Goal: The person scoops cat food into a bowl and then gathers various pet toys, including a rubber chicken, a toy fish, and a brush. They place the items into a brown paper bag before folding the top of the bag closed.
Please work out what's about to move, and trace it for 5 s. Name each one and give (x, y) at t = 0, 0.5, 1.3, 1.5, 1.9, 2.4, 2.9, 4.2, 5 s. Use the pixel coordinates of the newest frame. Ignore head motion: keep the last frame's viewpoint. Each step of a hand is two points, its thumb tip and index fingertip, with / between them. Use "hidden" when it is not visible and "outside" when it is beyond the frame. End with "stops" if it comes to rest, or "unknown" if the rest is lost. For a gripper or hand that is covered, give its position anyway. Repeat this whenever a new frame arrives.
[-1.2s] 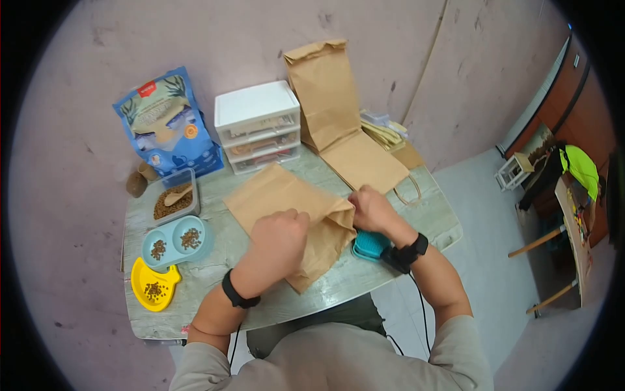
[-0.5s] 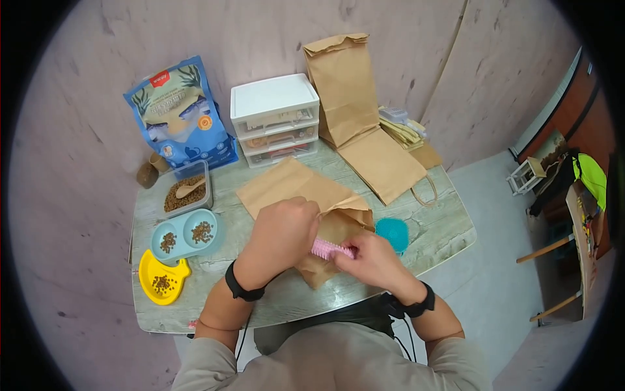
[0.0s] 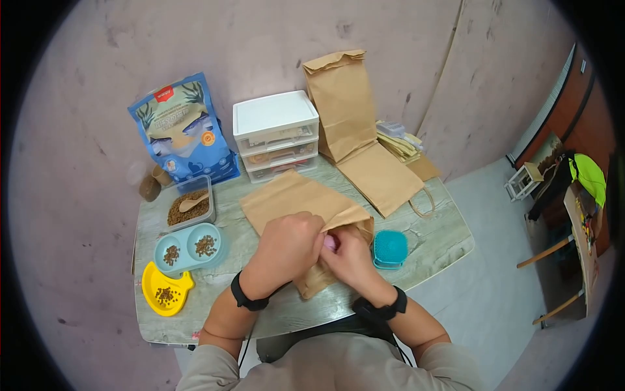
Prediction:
brown paper bag: (305, 217) (310, 223) (310, 198) (321, 208) (315, 204) (301, 211) (303, 230) (357, 227) (356, 238)
pink rubber bone toy: (330, 242) (315, 253) stops
teal pet brush: (390, 248) (390, 248) (390, 248) (390, 248) (388, 251) (430, 187) (296, 163) (367, 275) (367, 275)
left hand: (318, 236)/(317, 231) (306, 216)/(306, 211) (234, 170)/(230, 181) (229, 194)/(225, 206) (245, 180)/(241, 195) (259, 163)/(254, 184) (250, 178)/(244, 197) (300, 245)/(263, 188) (323, 256)/(311, 208)
right hand: (319, 245)/(327, 234) (313, 300)/(313, 283) (390, 185)/(380, 179) (404, 180)/(400, 171) (384, 248)/(398, 217) (418, 206)/(432, 159) (310, 180)/(296, 107) (409, 242)/(441, 194) (368, 288)/(381, 255)

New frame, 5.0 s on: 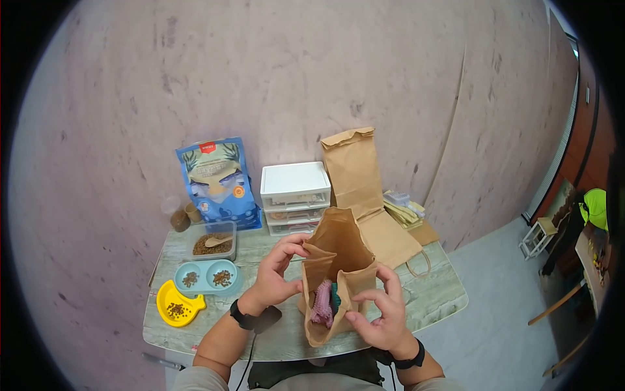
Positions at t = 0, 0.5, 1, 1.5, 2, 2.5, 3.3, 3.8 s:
brown paper bag: (337, 279) (331, 275) (331, 284) (338, 264) (334, 282) (339, 286) (353, 243) (374, 205)
left hand: (309, 287)/(307, 254) (315, 283)/(322, 254) (338, 279)/(336, 266) (296, 240)/(288, 231) (289, 254)/(286, 251) (328, 268)/(322, 260) (320, 196)/(314, 193) (357, 179)/(347, 178)
right hand: (343, 320)/(356, 294) (335, 312)/(348, 290) (337, 291)/(345, 285) (407, 249)/(406, 247) (391, 255)/(392, 246) (392, 275)/(383, 269) (409, 198)/(406, 195) (410, 174)/(410, 165)

